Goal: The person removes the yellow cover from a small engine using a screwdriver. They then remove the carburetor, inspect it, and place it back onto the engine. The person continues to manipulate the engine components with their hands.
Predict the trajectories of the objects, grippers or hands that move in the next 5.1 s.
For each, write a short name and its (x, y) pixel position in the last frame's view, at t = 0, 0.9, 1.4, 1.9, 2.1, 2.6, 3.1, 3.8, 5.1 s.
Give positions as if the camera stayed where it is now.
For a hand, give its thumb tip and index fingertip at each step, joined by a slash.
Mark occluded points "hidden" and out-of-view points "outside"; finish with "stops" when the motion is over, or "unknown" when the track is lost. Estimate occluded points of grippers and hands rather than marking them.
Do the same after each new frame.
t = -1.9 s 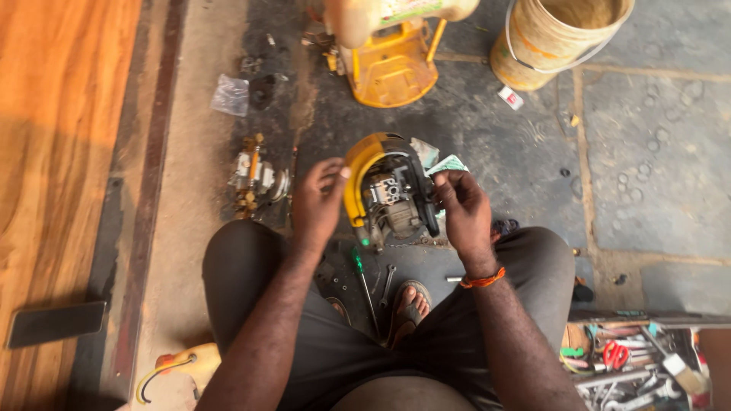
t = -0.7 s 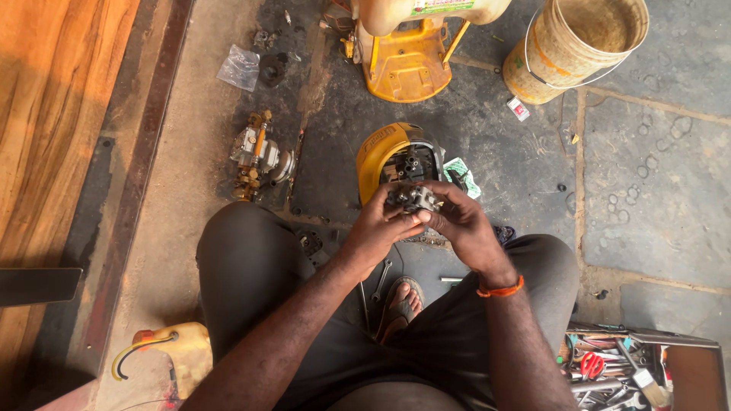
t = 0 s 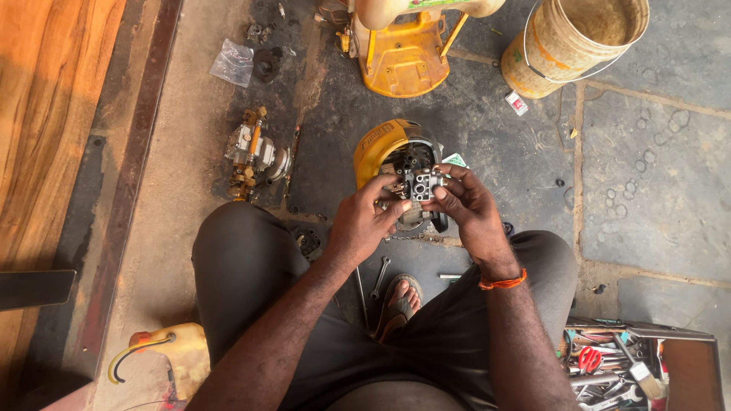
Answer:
left hand: (407, 203)/(397, 180) (410, 192)/(399, 175) (415, 191)/(407, 175) (417, 188)/(406, 178) (415, 189)/(408, 178) (414, 192)/(407, 180) (409, 189)/(411, 186) (405, 185)/(397, 173) (404, 166)/(416, 136)
right hand: (438, 190)/(436, 167) (436, 188)/(432, 166) (430, 188)/(426, 163) stops

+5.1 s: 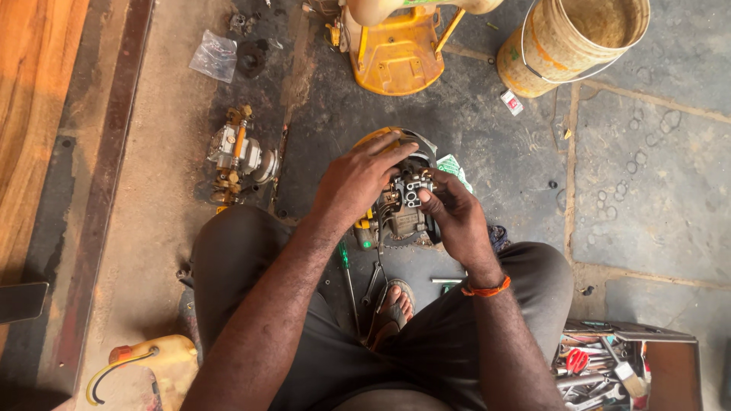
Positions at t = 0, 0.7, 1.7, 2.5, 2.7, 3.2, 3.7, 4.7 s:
left hand: (398, 175)/(411, 143) (401, 187)/(388, 131) (402, 195)/(384, 135) (412, 171)/(419, 165) (407, 171)/(417, 141) (392, 192)/(388, 132) (300, 160)/(282, 126) (260, 286)/(226, 238)
right hand: (422, 195)/(422, 174) (423, 193)/(429, 180) (421, 190)/(436, 150) (421, 191)/(436, 150) (420, 190)/(434, 151) (422, 187)/(437, 149) (482, 204)/(492, 188) (552, 233)/(573, 242)

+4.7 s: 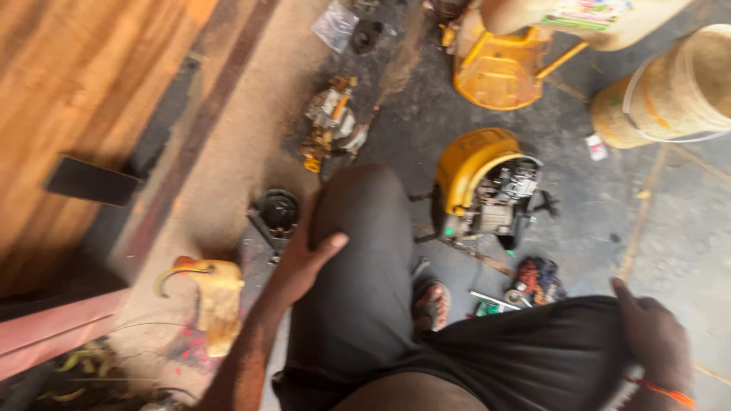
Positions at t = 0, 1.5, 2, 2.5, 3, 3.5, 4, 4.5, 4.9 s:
left hand: (346, 237)/(320, 187) (259, 251)/(257, 249) (281, 259)/(269, 247) (279, 254)/(265, 246) (275, 249)/(265, 244) (274, 255)/(263, 248) (284, 249)/(275, 241) (281, 243)/(272, 233) (264, 238)/(254, 226)

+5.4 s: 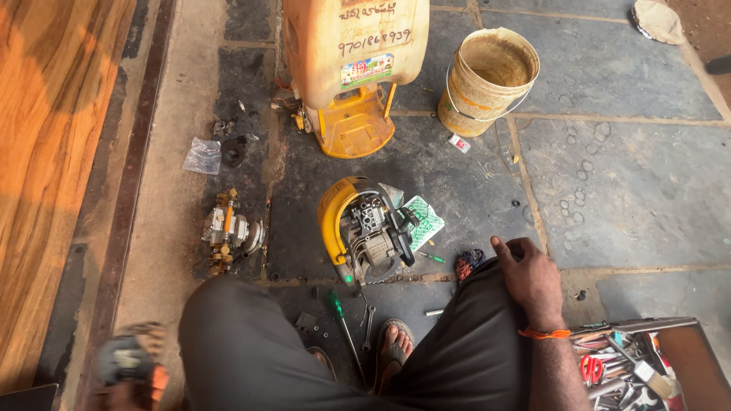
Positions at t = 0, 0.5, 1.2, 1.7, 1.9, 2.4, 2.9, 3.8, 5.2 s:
small engine with yellow cover: (364, 229) (364, 229) (364, 229) (364, 229) (364, 229) (358, 225) (356, 224) (349, 214) (345, 212)
black round air filter housing: (126, 360) (298, 223) (401, 261) (423, 249) (420, 250) (378, 230) (376, 233) (422, 246) (393, 236)
left hand: (123, 368)/(110, 355) (284, 256)/(295, 243) (389, 283)/(390, 269) (348, 257)/(355, 259) (339, 254)/(348, 259) (348, 211)/(339, 198) (360, 231)/(348, 223) (373, 226)/(383, 208) (380, 218)/(384, 220)
right hand: (495, 241)/(509, 247) (468, 246)/(472, 239) (413, 270)/(406, 258) (440, 253)/(429, 249) (435, 256)/(425, 247) (389, 233)/(396, 209) (390, 234)/(392, 210) (422, 243)/(420, 222) (375, 261)/(413, 209)

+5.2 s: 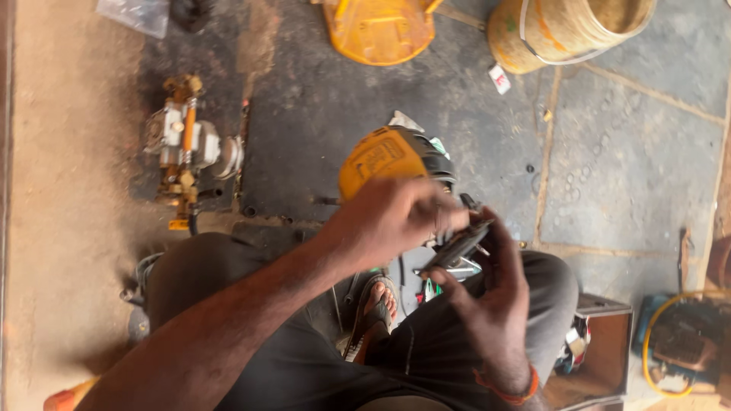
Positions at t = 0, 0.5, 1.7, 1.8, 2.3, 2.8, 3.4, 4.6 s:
black round air filter housing: (459, 243) (445, 224) (445, 220) (445, 221) (448, 218) (438, 212) (424, 208) (421, 200)
left hand: (457, 224)/(446, 213) (431, 206)/(450, 186) (424, 197)/(450, 180) (426, 196)/(451, 179) (426, 196)/(452, 176) (424, 190)/(442, 175) (407, 176)/(426, 162) (399, 186)/(389, 176)
right hand: (431, 274)/(492, 210) (418, 251)/(476, 198) (416, 240)/(472, 188) (414, 241)/(472, 190) (419, 235)/(477, 186) (403, 229)/(469, 180) (392, 227)/(457, 170) (406, 239)/(454, 175)

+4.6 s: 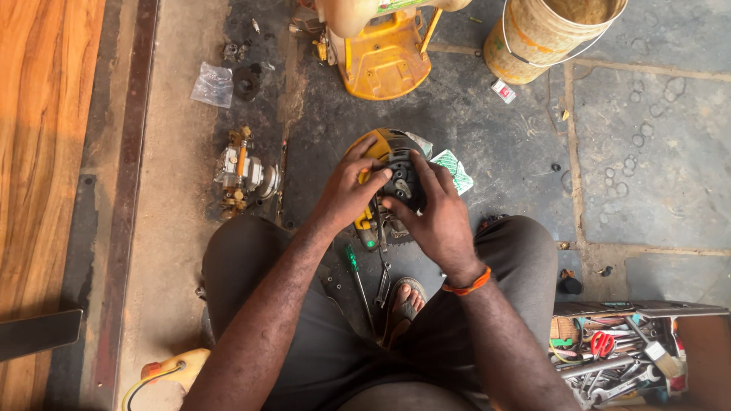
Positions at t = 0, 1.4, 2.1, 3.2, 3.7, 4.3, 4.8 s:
black round air filter housing: (402, 180) (409, 186) (419, 173) (409, 192) (406, 188) stops
left hand: (387, 174)/(383, 171) (391, 176)/(389, 173) (398, 186)/(391, 173) (383, 166)/(377, 162) (392, 184)/(386, 171) (394, 185)/(384, 174) (386, 171)/(391, 156)
right hand: (384, 206)/(416, 151) (425, 176)/(415, 154) (441, 157)/(421, 144) (427, 177)/(425, 165) (422, 179)/(427, 167) (417, 183)/(417, 161) (416, 183)/(416, 162)

